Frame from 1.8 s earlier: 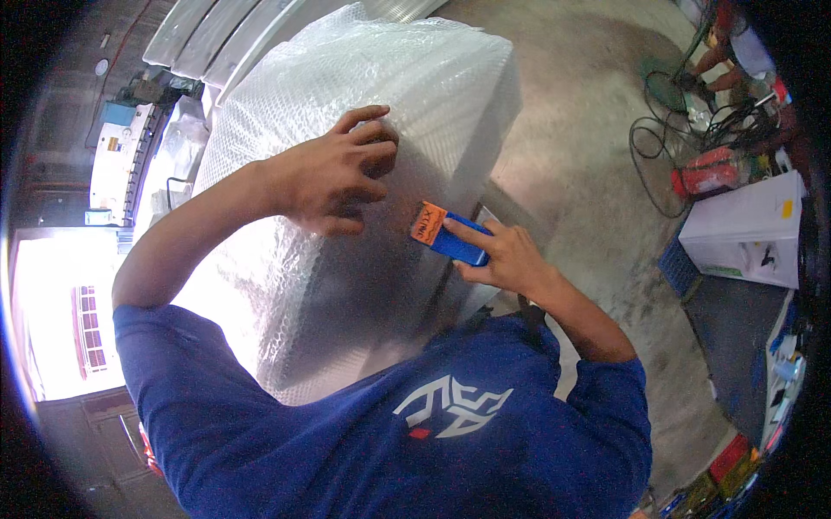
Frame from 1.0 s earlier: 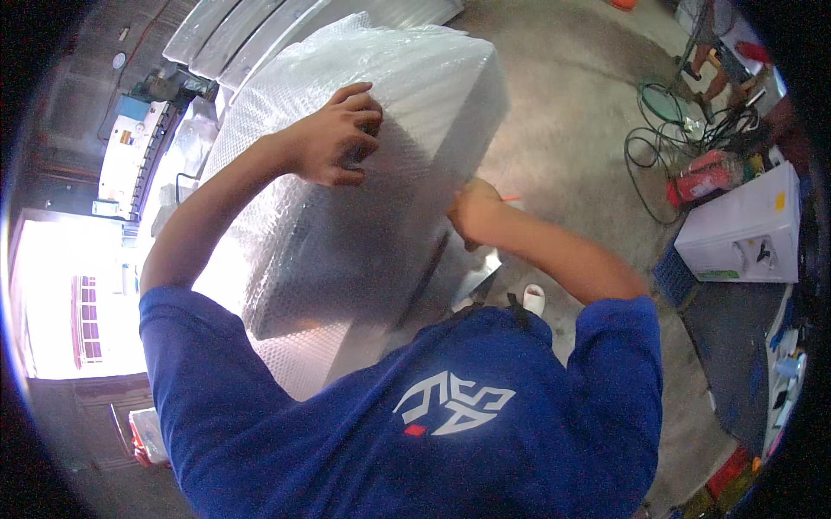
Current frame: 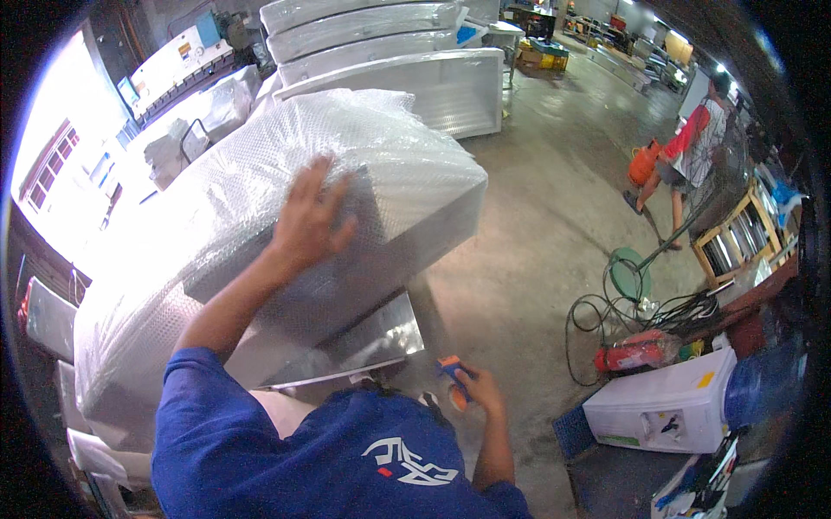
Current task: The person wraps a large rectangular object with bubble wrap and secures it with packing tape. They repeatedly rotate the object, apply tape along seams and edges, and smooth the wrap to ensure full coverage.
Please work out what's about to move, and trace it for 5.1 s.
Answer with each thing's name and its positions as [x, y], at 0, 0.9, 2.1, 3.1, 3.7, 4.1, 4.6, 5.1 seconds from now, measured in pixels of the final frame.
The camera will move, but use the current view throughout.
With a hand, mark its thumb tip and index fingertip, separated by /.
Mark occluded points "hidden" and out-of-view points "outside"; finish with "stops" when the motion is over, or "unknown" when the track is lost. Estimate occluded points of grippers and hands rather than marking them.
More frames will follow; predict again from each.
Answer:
blue and orange tape dispenser: [457, 379] [426, 377] [73, 344] stops
large bubble wrap sheet: [273, 240] [273, 240] [273, 240] [273, 240] [141, 368] [140, 371] [145, 369] [153, 365]
left hand: [350, 223]/[342, 173] [208, 319]/[177, 286] [82, 429]/[86, 427] [99, 361]/[111, 363] [106, 352]/[111, 358] [105, 351]/[110, 355] [111, 349]/[119, 357] [114, 355]/[118, 363]
right hand: [457, 373]/[461, 365] [425, 370]/[425, 362] [84, 354]/[70, 338] [100, 436]/[108, 443] [121, 441]/[128, 445] [125, 449]/[129, 448] [125, 445]/[132, 447] [137, 457]/[140, 455]

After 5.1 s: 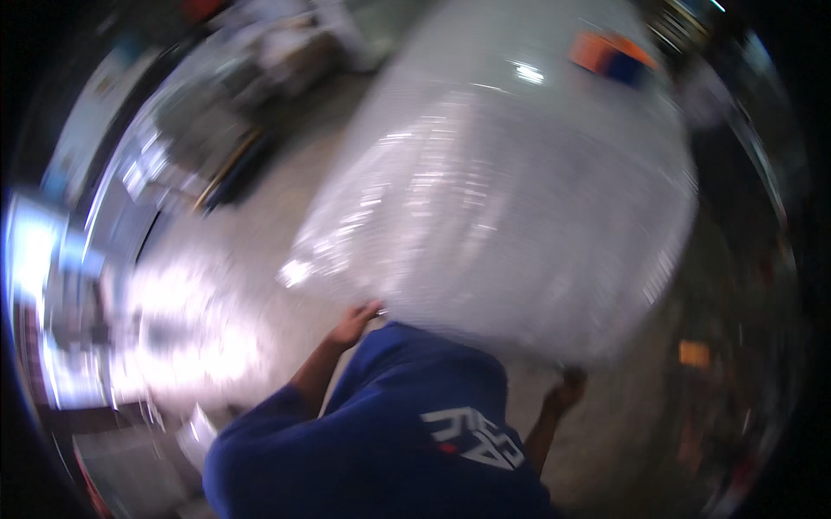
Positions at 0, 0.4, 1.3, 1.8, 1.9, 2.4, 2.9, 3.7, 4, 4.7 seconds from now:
blue and orange tape dispenser: [612, 58] [612, 58] [612, 58] [616, 55] [657, 79] [557, 399] [550, 368] [548, 383] [534, 372] [526, 379]
large bubble wrap sheet: [506, 188] [500, 163] [502, 153] [516, 155] [522, 184] stops
left hand: [373, 300]/[386, 313] [415, 325]/[412, 308] [434, 333]/[439, 302] [427, 328]/[429, 295] [419, 328]/[426, 292] [468, 344]/[495, 340] [535, 355]/[582, 327] [536, 364]/[585, 338] [525, 358]/[573, 340] [525, 355]/[574, 334]
right hand: [572, 377]/[571, 368] [585, 362]/[589, 358] [658, 264]/[663, 249] [615, 70]/[612, 31] [653, 119]/[664, 79] [532, 409]/[574, 406] [526, 385]/[566, 372] [545, 391]/[544, 378] [535, 388]/[534, 384] [526, 395]/[531, 384]

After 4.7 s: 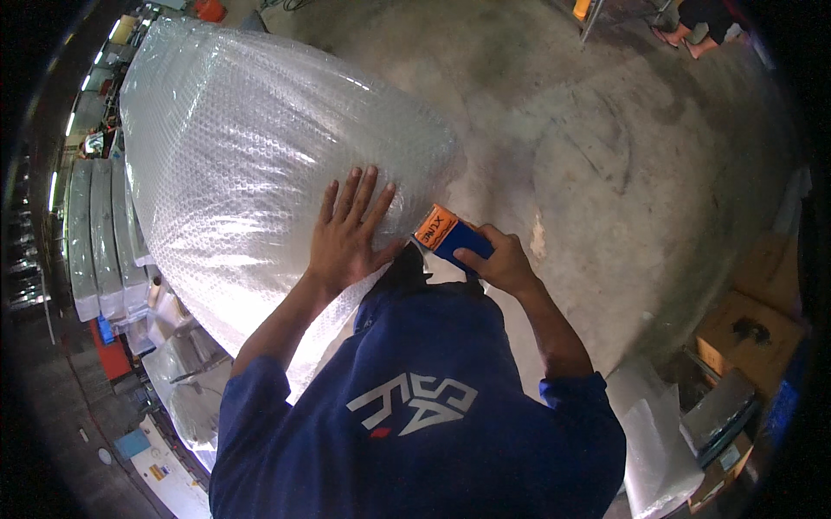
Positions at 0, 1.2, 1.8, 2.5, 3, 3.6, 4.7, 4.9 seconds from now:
blue and orange tape dispenser: [452, 239] [450, 218] [503, 288] [466, 274] [380, 310] [388, 279] [478, 343] [485, 344]
large bubble wrap sheet: [279, 175] [272, 166] [267, 161] [284, 206] [284, 206] [284, 206] [264, 232] [269, 275]
left hand: [401, 242]/[389, 182] [416, 217]/[430, 185] [412, 203]/[433, 185] [443, 256]/[446, 255] [230, 246]/[215, 234] [357, 299]/[370, 265] [385, 258]/[392, 238] [410, 312]/[403, 284]
right hand: [454, 254]/[467, 232] [446, 222]/[465, 220] [506, 278]/[511, 297] [468, 294]/[473, 259] [389, 330]/[398, 304] [383, 295]/[396, 276] [473, 344]/[489, 341] [479, 340]/[494, 346]

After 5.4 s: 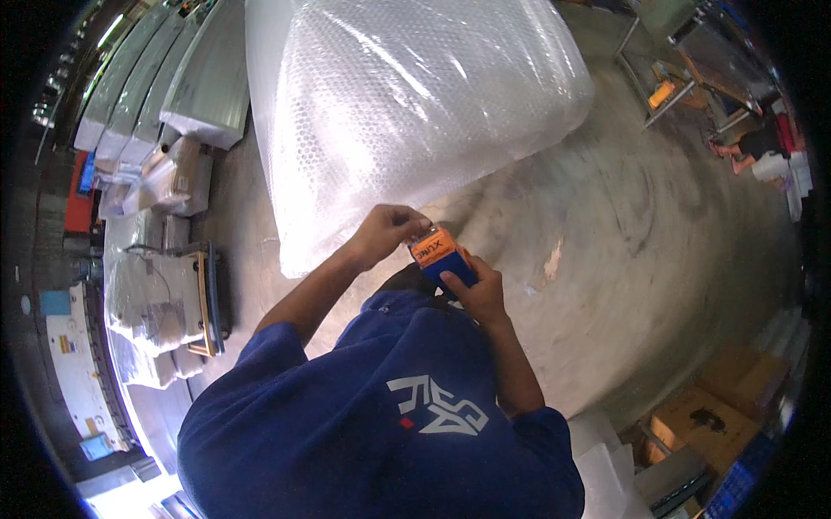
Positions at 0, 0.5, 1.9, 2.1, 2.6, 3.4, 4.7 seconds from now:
blue and orange tape dispenser: [443, 259] [425, 209] [424, 225] [420, 234] [462, 292] outside outside
large bubble wrap sheet: [403, 97] [403, 97] [412, 93] [407, 86] [393, 82] [341, 64] [375, 76]
left hand: [423, 224]/[427, 227] [381, 103]/[373, 65] [418, 211]/[423, 199] [400, 214]/[418, 197] [426, 223]/[434, 204] [351, 229]/[379, 219] [407, 218]/[407, 199]
right hand: [440, 272]/[457, 249] [423, 212]/[433, 224] [422, 225]/[432, 234] [417, 228]/[429, 240] [470, 263]/[457, 269] outside [432, 170]/[409, 159]

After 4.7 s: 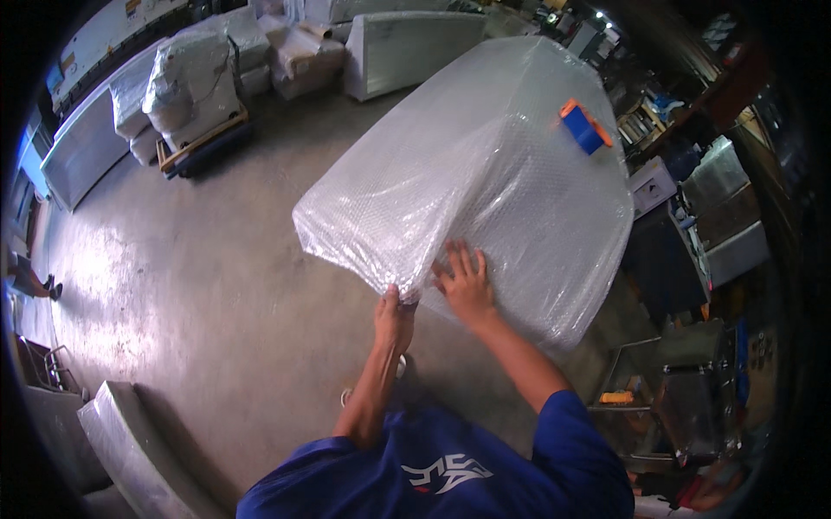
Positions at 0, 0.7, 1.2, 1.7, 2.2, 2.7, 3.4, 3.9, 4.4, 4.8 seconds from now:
blue and orange tape dispenser: [584, 127] [584, 127] [580, 121] [517, 187] [378, 277] [389, 281] [395, 290] [422, 321] [449, 327] [451, 357]
large bubble wrap sheet: [480, 195] [479, 202] [482, 177] [458, 211] [449, 215] [457, 209] [462, 202] [476, 200] [485, 205] [483, 209]
left hand: [388, 286]/[401, 277] [412, 279]/[425, 285] [404, 287]/[415, 296] [407, 338]/[419, 330] [409, 339]/[420, 330] [403, 328]/[412, 322] [399, 314]/[408, 312] [407, 302]/[408, 295] [428, 297]/[400, 283] [438, 288]/[402, 286]
right hand: [435, 281]/[433, 259] [439, 287]/[441, 268] [573, 136]/[591, 125] [498, 215]/[527, 207] [357, 277]/[385, 298] [367, 281]/[393, 298] [373, 290]/[406, 305] [407, 320]/[432, 337] [436, 326]/[460, 336] [450, 345]/[441, 363]

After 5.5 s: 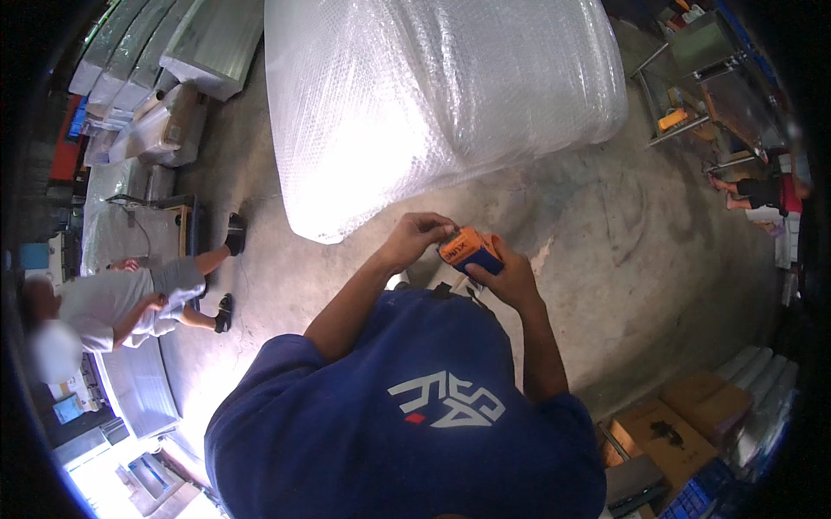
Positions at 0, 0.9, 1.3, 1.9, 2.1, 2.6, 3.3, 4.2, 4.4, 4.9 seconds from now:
blue and orange tape dispenser: [471, 253] [506, 178] [547, 191] [483, 240] [457, 230] [486, 180] [547, 191] [520, 131] [520, 153] [472, 183]
left hand: [449, 228]/[454, 228] [434, 188]/[429, 176] [507, 177]/[490, 165] [473, 214]/[478, 213] [437, 202]/[441, 203] [381, 123]/[361, 112] [473, 182]/[493, 154] [497, 116]/[497, 73] [496, 117]/[499, 79] [490, 117]/[495, 76]
right hand: [465, 267]/[484, 243] [492, 189]/[518, 175] [540, 183]/[549, 200] [479, 255]/[490, 235] [454, 247]/[473, 220] [481, 193]/[509, 178] [539, 183]/[548, 201] [512, 104]/[505, 124] [518, 127]/[509, 147] [479, 176]/[464, 191]

